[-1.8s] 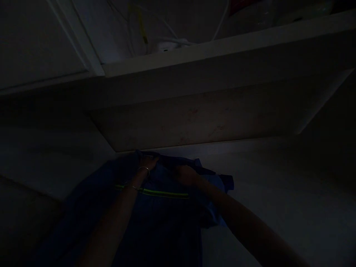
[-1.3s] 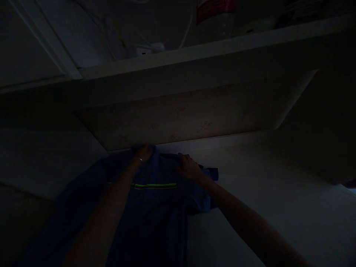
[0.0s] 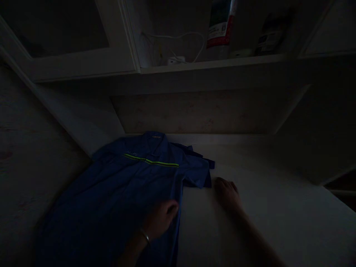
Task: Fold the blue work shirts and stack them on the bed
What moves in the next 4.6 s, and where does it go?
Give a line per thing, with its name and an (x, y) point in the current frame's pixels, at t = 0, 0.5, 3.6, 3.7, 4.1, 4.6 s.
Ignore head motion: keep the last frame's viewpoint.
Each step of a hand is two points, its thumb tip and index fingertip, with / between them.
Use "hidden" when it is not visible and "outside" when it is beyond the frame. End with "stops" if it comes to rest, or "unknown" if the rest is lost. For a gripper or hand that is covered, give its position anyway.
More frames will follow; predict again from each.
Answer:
medium-blue short-sleeved work shirt: (128, 199) (128, 199) hidden (227, 220) (216, 216) (210, 213)
left hand: (177, 206)/(180, 211) (168, 189)/(170, 190) (254, 238)/(252, 219) (219, 205)/(220, 195) (174, 171)/(170, 165) (138, 161)/(138, 162)

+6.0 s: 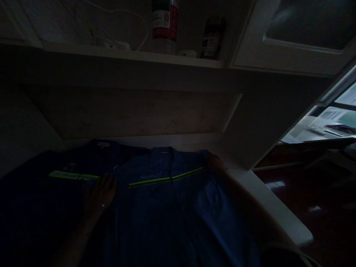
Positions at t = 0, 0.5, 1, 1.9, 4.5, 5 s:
medium-blue short-sleeved work shirt: (172, 215) (175, 215) (175, 211) (173, 212) (182, 210) (181, 212)
left hand: (113, 184)/(112, 177) (115, 183)/(112, 176) (115, 183)/(112, 177) (85, 200)/(79, 199) (152, 181)/(151, 174) (153, 181)/(151, 174)
right hand: (208, 159)/(206, 158) (214, 158)/(213, 156) (212, 157)/(211, 156) (196, 177)/(194, 175) unknown

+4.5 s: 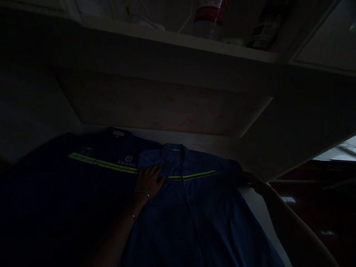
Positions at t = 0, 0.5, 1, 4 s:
medium-blue short-sleeved work shirt: (192, 211) (190, 213) (191, 215) (218, 235)
left hand: (163, 177)/(163, 170) (164, 177)/(163, 170) (163, 177)/(163, 170) (110, 188)/(113, 168)

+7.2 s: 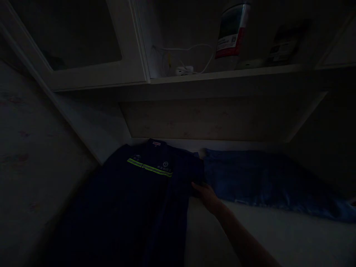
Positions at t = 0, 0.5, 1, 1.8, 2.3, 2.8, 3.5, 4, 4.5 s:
navy work shirt with thin green stripes: (132, 208) (173, 212) (208, 216) (196, 220) (195, 220) (196, 218) (200, 215) stops

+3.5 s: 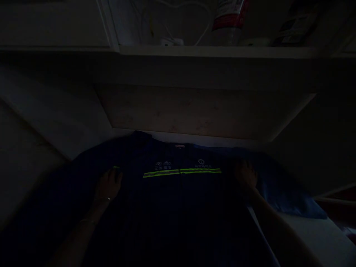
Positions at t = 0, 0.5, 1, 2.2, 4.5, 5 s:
navy work shirt with thin green stripes: (181, 211) (181, 210) (180, 212) (194, 207) (191, 231) (190, 228)
left hand: (119, 177)/(118, 173) (122, 186)/(120, 188) (117, 183)/(116, 181) (160, 179)/(161, 171) unknown
right hand: (238, 164)/(242, 162) (244, 174)/(247, 177) (244, 175)/(246, 177) (236, 158)/(238, 158) unknown

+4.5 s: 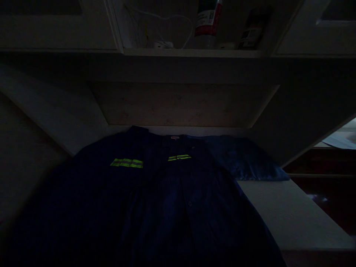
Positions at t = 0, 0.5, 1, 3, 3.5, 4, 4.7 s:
navy work shirt with thin green stripes: (189, 204) (188, 197) (185, 188) (228, 152) (229, 155) stops

